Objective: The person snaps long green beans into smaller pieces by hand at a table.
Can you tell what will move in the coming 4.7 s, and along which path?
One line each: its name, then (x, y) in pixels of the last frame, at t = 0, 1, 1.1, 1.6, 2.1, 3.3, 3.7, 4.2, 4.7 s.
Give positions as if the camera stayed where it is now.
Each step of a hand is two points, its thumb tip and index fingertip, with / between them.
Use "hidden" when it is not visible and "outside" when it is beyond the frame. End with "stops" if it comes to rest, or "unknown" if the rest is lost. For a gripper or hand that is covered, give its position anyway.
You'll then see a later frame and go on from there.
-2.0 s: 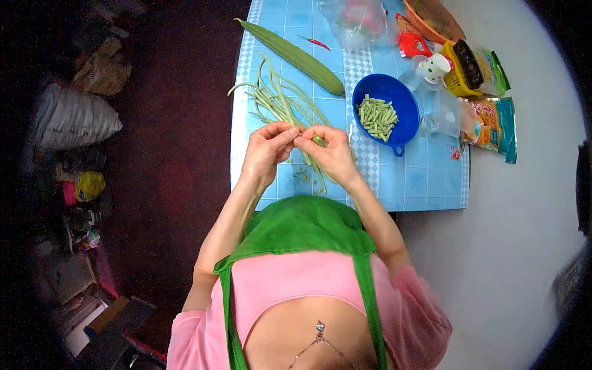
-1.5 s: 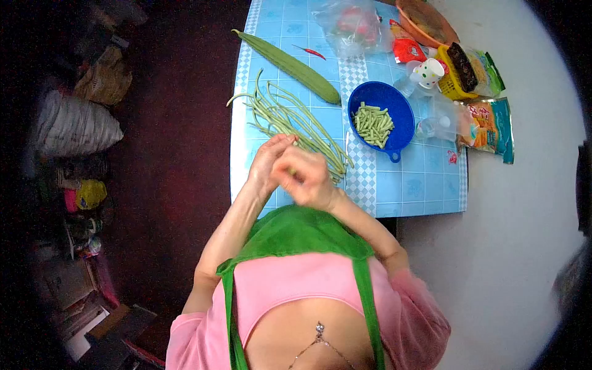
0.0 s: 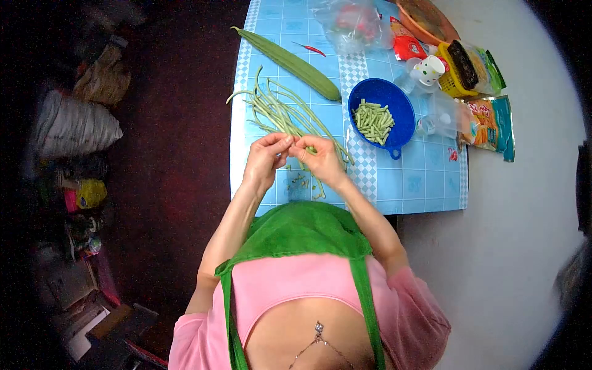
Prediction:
long green bean: (285, 128) (283, 135) (285, 135) (296, 141) (294, 141) hidden hidden hidden hidden
long green bean: hidden hidden hidden hidden hidden (311, 127) (303, 125) (297, 127) (291, 120)
left hand: (290, 136)/(293, 138) (281, 134)/(287, 135) (286, 136)/(288, 138) (298, 155)/(295, 153) (292, 135)/(293, 142) (298, 177)/(299, 173) (307, 154)/(313, 158) (303, 152)/(299, 156) (304, 149)/(298, 150)
right hand: (292, 148)/(294, 156) (282, 170)/(281, 166) (293, 155)/(296, 153) (300, 125)/(298, 125) (300, 145)/(300, 141) (343, 151)/(343, 151) (321, 149)/(321, 154) (314, 160)/(311, 164) (309, 163)/(306, 170)

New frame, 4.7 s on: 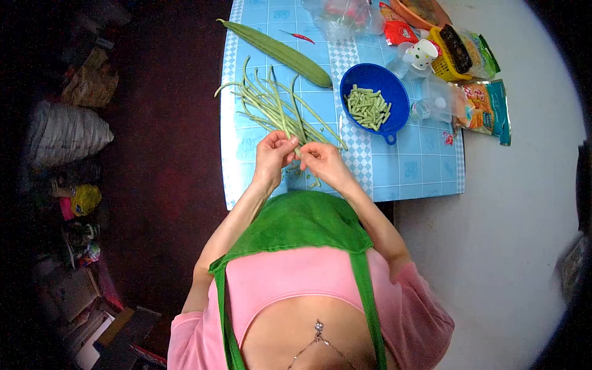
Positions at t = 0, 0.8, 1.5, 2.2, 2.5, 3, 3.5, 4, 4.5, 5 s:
long green bean: (281, 109) (276, 107) (273, 109) (266, 112) (268, 106) (274, 106) (274, 94) (267, 109) (276, 115) (277, 114)
left hand: (296, 137)/(290, 139) (286, 123)/(296, 121) (296, 146)/(293, 121) (281, 133)/(287, 133) (289, 133)/(287, 114) (284, 127)/(287, 129) (294, 138)/(288, 115) (281, 129)/(283, 122) (284, 136)/(286, 126) (287, 136)/(284, 118)
right hand: (302, 152)/(299, 159) (292, 151)/(287, 146) (290, 132)/(289, 131) (283, 153)/(290, 152) (290, 135)/(288, 135) (287, 142)/(289, 141) (301, 120)/(296, 128) (273, 167)/(269, 164) (283, 134)/(285, 137) (302, 117)/(295, 126)

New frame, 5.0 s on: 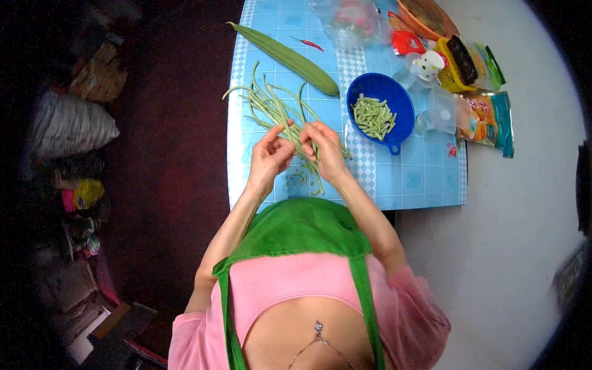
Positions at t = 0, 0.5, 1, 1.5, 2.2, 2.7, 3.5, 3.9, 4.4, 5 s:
long green bean: (285, 120) (280, 130) (289, 124) (285, 134) (293, 146) hidden hidden hidden hidden hidden
long green bean: hidden hidden hidden hidden hidden hidden (282, 121) (276, 118) (284, 103) (280, 113)
left hand: (294, 143)/(292, 125) (281, 132)/(289, 136) (298, 145)/(296, 126) (284, 132)/(289, 134) (290, 143)/(291, 149) (291, 170)/(293, 164) (306, 154)/(306, 155) (298, 152)/(297, 152) (296, 151)/(300, 142) (297, 161)/(294, 135)
right hand: (309, 125)/(302, 134) (288, 154)/(290, 152) (291, 135)/(289, 140) (294, 146)/(297, 143) (300, 156)/(301, 152) (374, 108)/(377, 104) (308, 165)/(307, 165) (302, 160)/(303, 159) (303, 161)/(304, 158) (290, 146)/(292, 155)

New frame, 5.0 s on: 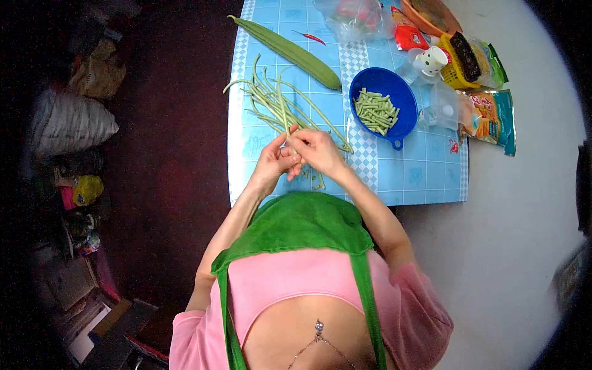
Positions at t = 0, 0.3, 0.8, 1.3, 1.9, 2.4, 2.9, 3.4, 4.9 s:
long green bean: (282, 106) (273, 110) (280, 110) (271, 122) (289, 126) (279, 116) (280, 126) (287, 128) hidden
left hand: (299, 155)/(296, 129) (284, 136)/(291, 136) (291, 144)/(285, 125) (276, 129)/(282, 131) (290, 135)/(291, 126) (287, 137)/(285, 121) (280, 125)/(289, 127) (292, 140)/(289, 119) (296, 164)/(297, 159)
right hand: (292, 140)/(294, 149) (290, 148)/(293, 152) (290, 127)/(288, 130) (282, 160)/(285, 157) (291, 132)/(292, 137) (305, 122)/(296, 129) (285, 143)/(288, 143) (304, 125)/(298, 131) (345, 143)/(349, 140)

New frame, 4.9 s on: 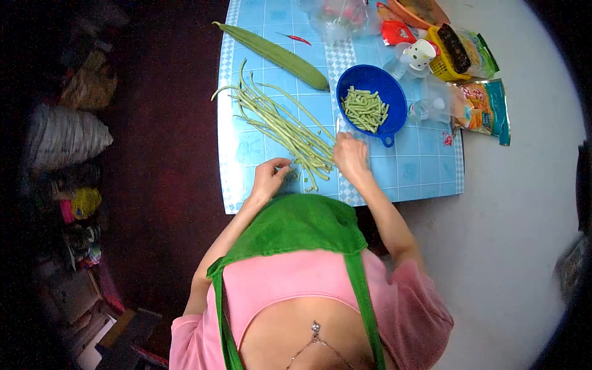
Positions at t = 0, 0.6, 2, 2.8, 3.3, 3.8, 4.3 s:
long green bean: (298, 104) (276, 119) (218, 80) (267, 94) (244, 105) (260, 92) (256, 105)
left hand: (287, 167)/(287, 162) (302, 147)/(305, 151) (281, 144)/(280, 141) (287, 158)/(281, 132) (276, 139)/(280, 141) (289, 148)/(282, 128) (275, 134)/(279, 137)
right hand: (335, 143)/(338, 140) (312, 154)/(312, 159) (285, 155)/(287, 154) (283, 143)/(285, 147) (281, 159)/(283, 156) (281, 135)/(279, 139) (278, 148)/(281, 145)

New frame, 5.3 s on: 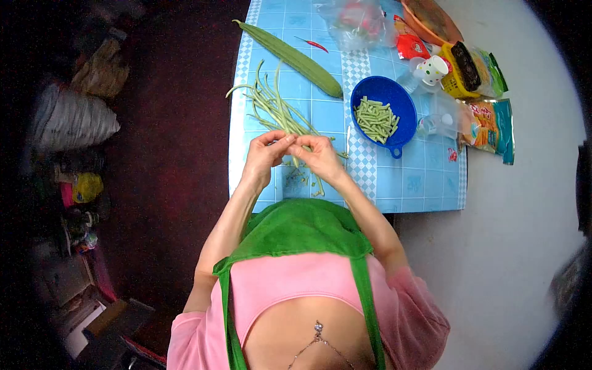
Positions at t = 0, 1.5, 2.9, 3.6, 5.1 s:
long green bean: (280, 109) (278, 111) (283, 128) (289, 144) hidden
left hand: (289, 135)/(292, 133) (292, 142)/(286, 122) (289, 142)/(291, 134) (294, 149)/(292, 151) (308, 161)/(312, 161)
right hand: (291, 146)/(290, 150) (307, 128)/(300, 135) (289, 141)/(288, 144) (294, 139)/(297, 137) (329, 156)/(330, 152)

